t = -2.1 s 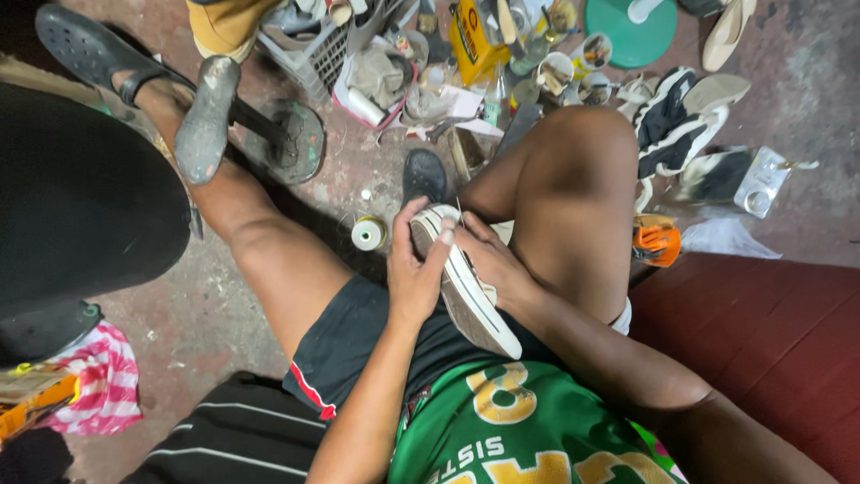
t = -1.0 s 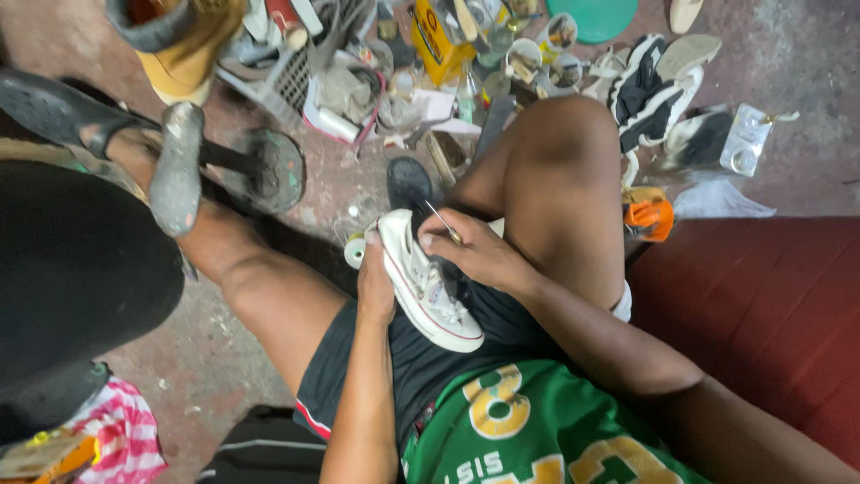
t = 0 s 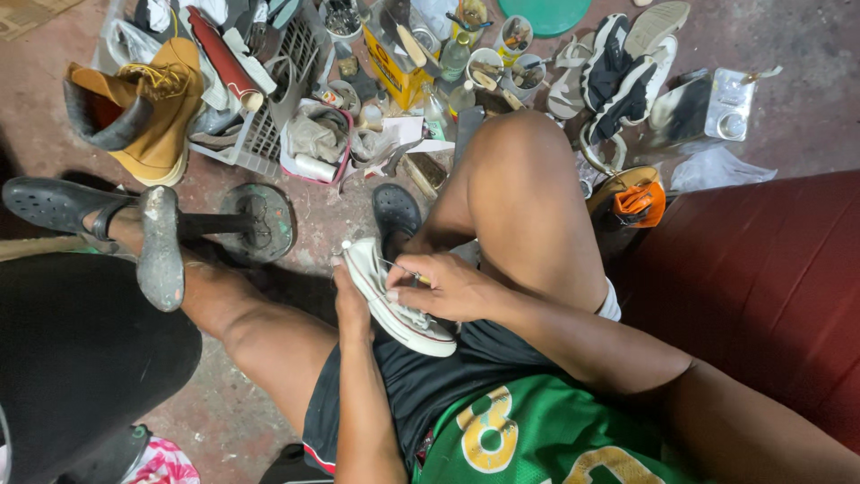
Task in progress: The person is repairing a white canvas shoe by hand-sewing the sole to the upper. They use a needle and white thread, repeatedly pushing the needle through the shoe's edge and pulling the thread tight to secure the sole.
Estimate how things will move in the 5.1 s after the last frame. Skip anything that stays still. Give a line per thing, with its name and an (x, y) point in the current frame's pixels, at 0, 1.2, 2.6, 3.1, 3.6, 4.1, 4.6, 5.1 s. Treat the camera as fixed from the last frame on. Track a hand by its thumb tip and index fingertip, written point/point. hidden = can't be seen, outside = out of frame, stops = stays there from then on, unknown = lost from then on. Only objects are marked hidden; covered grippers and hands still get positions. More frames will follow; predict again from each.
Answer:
white canvas sneaker: (394, 300) (401, 303) (412, 342) (392, 359) (379, 368) (390, 353) (380, 338) (375, 347)
wooden-handled sewing awl: (418, 277) (416, 291) (427, 275) (459, 277) (583, 177) (484, 234) (420, 335) (503, 265)
white sewing thread: hidden hidden hidden hidden hidden hidden (373, 366) (421, 317)
left hand: (335, 265)/(369, 261) (347, 259)/(382, 258) (369, 293)/(384, 279) (321, 313)/(395, 292) (327, 319)/(365, 318) (312, 312)/(371, 300) (319, 317)/(361, 285) (304, 327)/(348, 297)
right hand: (386, 298)/(384, 284) (393, 315)/(409, 294) (396, 295)/(383, 269) (424, 258)/(408, 252) (542, 135)/(512, 157) (468, 211)/(454, 219) (406, 345)/(396, 334) (491, 266)/(497, 275)

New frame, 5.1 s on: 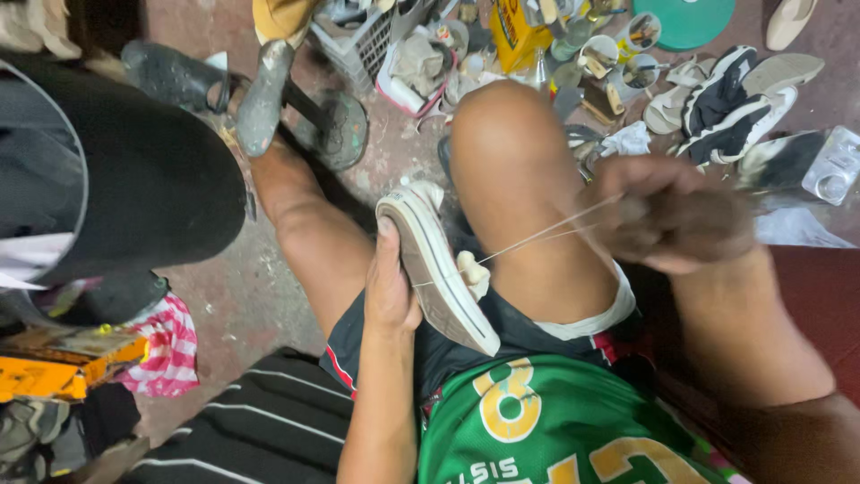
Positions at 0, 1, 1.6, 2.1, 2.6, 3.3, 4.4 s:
white canvas sneaker: (435, 269) (440, 264) (448, 269) (453, 265) (453, 268) (447, 266) (459, 259)
wooden-handled sewing awl: (638, 215) hidden hidden hidden (528, 276) (526, 253) (534, 246)
white sewing thread: (517, 245) (504, 227) (505, 239) (510, 235) (508, 235) (483, 271) (468, 280)
left hand: (379, 220)/(426, 212) (390, 244)/(437, 217) (408, 249)/(443, 217) (449, 270)/(449, 227) (479, 298)/(477, 263) (481, 301)/(475, 265) (413, 275)/(398, 220)
right hand: (628, 210)/(622, 226) (524, 283)/(495, 267) (515, 291)/(475, 271) (531, 285)/(492, 263) (533, 274)/(501, 263) (511, 265)/(496, 262) (516, 260)/(507, 252)

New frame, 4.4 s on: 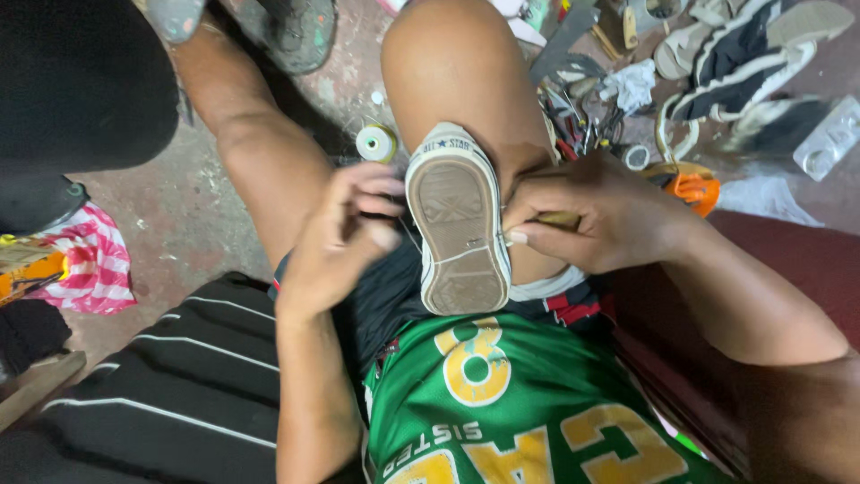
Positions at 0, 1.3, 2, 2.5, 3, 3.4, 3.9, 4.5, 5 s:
white canvas sneaker: (457, 225) (457, 222) (432, 223) (423, 229) (417, 217) (417, 222) (401, 220) (398, 220) (415, 233)
wooden-handled sewing awl: (544, 219) (548, 214) (472, 236) (456, 239) (440, 225) (434, 225) (459, 218) (492, 209) (480, 220)
white sewing thread: (466, 251) (449, 258) (432, 257) (426, 256) (411, 246) (405, 237) (380, 235) (450, 212) (406, 237)
left hand: (402, 238)/(390, 171) (396, 280)/(393, 272) (393, 233)/(408, 227) (410, 247)/(411, 237) (405, 245)/(392, 247) (399, 248)/(379, 251) (427, 234)/(344, 213) (458, 254)/(432, 225) (357, 259)/(348, 219)
right hand: (521, 232)/(513, 223) (526, 231)/(516, 222) (487, 245)/(479, 229) (471, 245)/(463, 233) (468, 231)/(463, 224) (440, 232)/(472, 210) (440, 229)/(483, 196) (485, 226)/(533, 193) (475, 234)/(430, 184)

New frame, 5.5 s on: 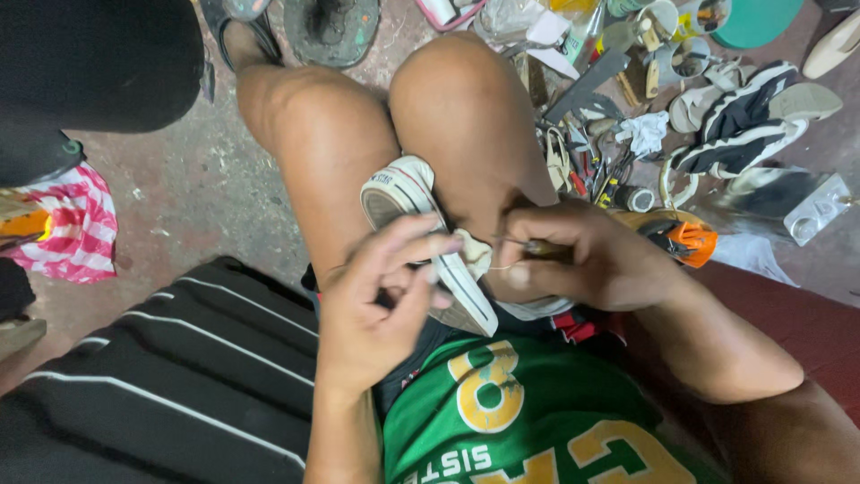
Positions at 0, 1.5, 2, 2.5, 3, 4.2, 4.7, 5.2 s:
white canvas sneaker: (430, 245) (433, 243) (434, 252) (419, 240) (418, 239) (432, 241) (440, 239) (444, 230)
wooden-handled sewing awl: (535, 247) (504, 249) (489, 249) (474, 245) (473, 249) (564, 207) (502, 196) hidden
white sewing thread: (488, 263) (466, 250) (427, 264) (414, 263) (377, 251) (467, 243) (529, 139) (447, 243)
left hand: (431, 275)/(423, 221) (411, 282)/(396, 262) (400, 284)/(388, 275) (418, 276)/(374, 290) (319, 250)/(279, 230) (428, 262)/(399, 247) (436, 266)/(392, 272) (405, 268)/(320, 173)
right hand: (510, 279)/(513, 270) (468, 296)/(457, 229) (448, 282)/(445, 221) (431, 273)/(431, 217) (432, 275)/(431, 192) (531, 219)/(535, 234) (465, 208)/(479, 230) (534, 236)/(507, 218)

